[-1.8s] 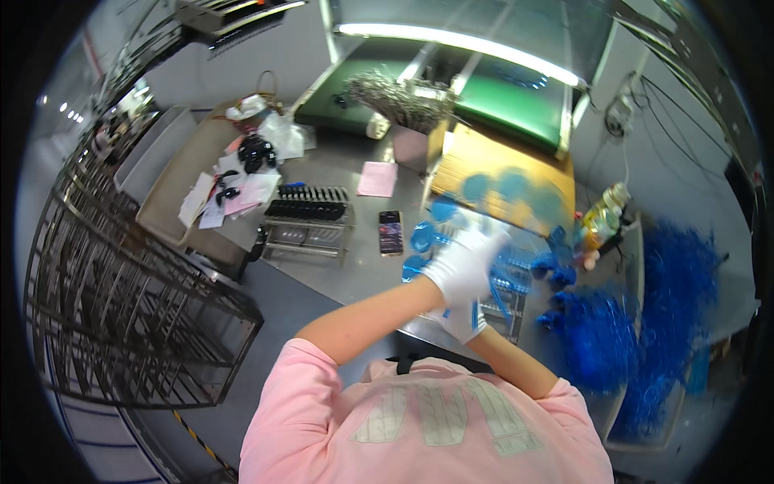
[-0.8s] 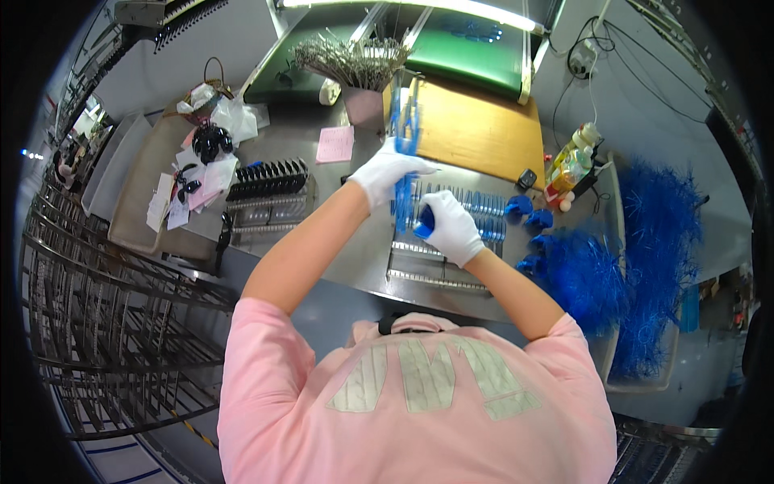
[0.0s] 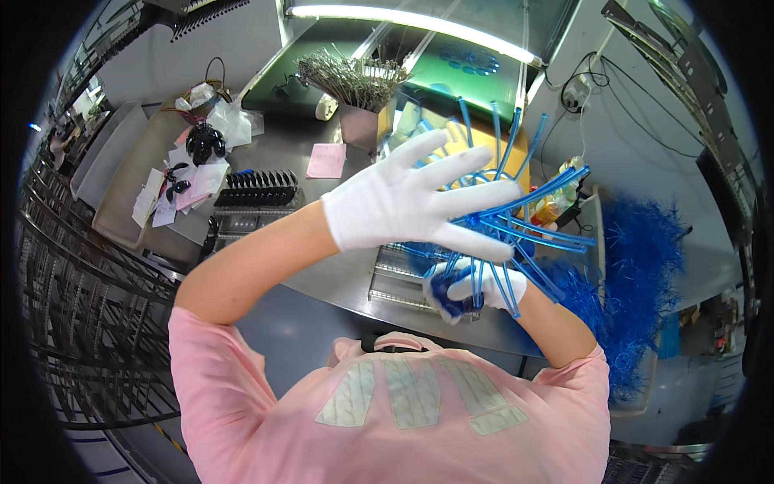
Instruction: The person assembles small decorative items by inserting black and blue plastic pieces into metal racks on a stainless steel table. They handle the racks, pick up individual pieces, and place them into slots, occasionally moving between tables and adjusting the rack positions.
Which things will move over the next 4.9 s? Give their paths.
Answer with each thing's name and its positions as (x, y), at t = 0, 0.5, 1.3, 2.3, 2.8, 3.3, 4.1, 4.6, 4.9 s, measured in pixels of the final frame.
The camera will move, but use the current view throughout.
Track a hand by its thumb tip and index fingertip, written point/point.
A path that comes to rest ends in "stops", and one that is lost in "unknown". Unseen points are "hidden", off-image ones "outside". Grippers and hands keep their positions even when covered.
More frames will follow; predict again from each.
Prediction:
blue plastic lens sprue with radial spokes: (481, 212) (494, 210) (462, 226) (456, 253) hidden hidden hidden hidden hidden
stack of blue lenses: (450, 294) (459, 304) (431, 283) (398, 291) (495, 310) (483, 303) (389, 269) (376, 272) (387, 274)
left hand: (455, 209)/(512, 235) (468, 201)/(547, 202) (450, 235)/(485, 180) (454, 264)/(468, 201) (611, 270)/(611, 226) (475, 339)/(488, 329) (349, 289)/(364, 302) (371, 291)/(374, 294) (372, 293)/(379, 295)
right hand: (452, 295)/(430, 293) (450, 300)/(435, 277) (415, 294)/(414, 272) (391, 300)/(396, 273) (482, 316)/(503, 291) (480, 333)/(488, 295) (383, 275)/(391, 251) (374, 277)/(372, 257) (383, 280)/(382, 257)

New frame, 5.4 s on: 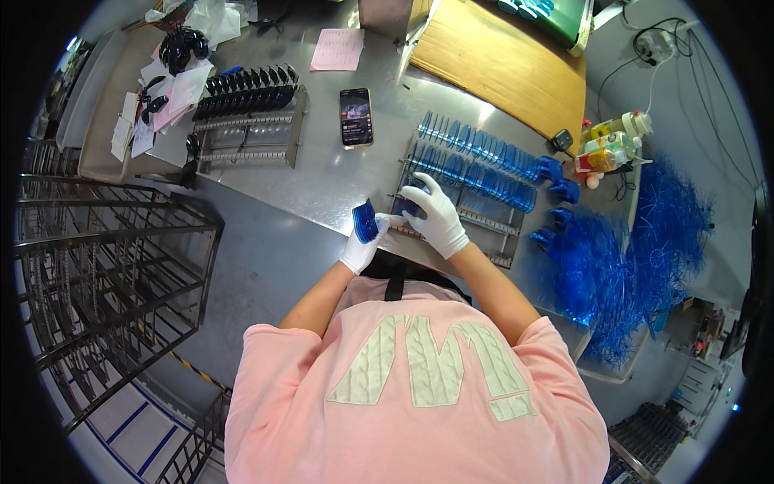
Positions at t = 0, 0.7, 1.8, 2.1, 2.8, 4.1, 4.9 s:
stack of blue lenses: (410, 208) (387, 231) (483, 224) (511, 241) hidden hidden hidden
metal rack with blue lenses: (467, 189) (467, 189) (467, 189) (467, 189) (467, 189) (478, 222) (484, 214)
left hand: (389, 218)/(398, 221) (415, 240)/(421, 235) (409, 93)/(420, 70) outside outside (315, 123)/(320, 128) (316, 151)/(320, 154)
right hand: (409, 212)/(406, 190) (432, 262)/(440, 212) (477, 246)/(478, 225) (505, 256)/(519, 227) (501, 267)/(519, 232) (468, 288)/(478, 282) (473, 271)/(488, 270)

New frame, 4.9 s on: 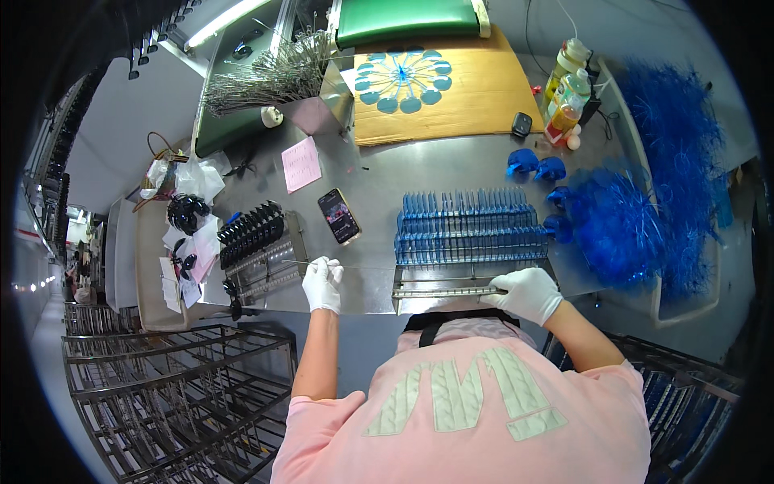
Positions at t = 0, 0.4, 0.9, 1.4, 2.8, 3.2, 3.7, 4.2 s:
metal rack with blue lenses: (470, 246) (467, 244) (457, 245) (442, 223) (445, 215) stops
thin metal rod: (345, 265) (365, 263) hidden hidden hidden hidden hidden hidden
stack of blue lenses: (521, 163) (521, 163) (521, 163) (521, 163) (447, 282) (415, 287) (408, 287) (398, 273)
left hand: (322, 258)/(326, 259) (308, 251)/(320, 251) (340, 250)/(358, 261) (383, 260)/(375, 242) (433, 306)/(437, 281) (426, 303)/(431, 285) (408, 307)/(416, 307) (386, 270)/(396, 271)
right hand: (484, 300)/(500, 292) (485, 297)/(498, 287) (466, 302)/(483, 295) (457, 283)/(460, 271) (438, 285)/(427, 268) (411, 303)/(399, 269) (411, 290)/(411, 260) (391, 288)/(382, 272)

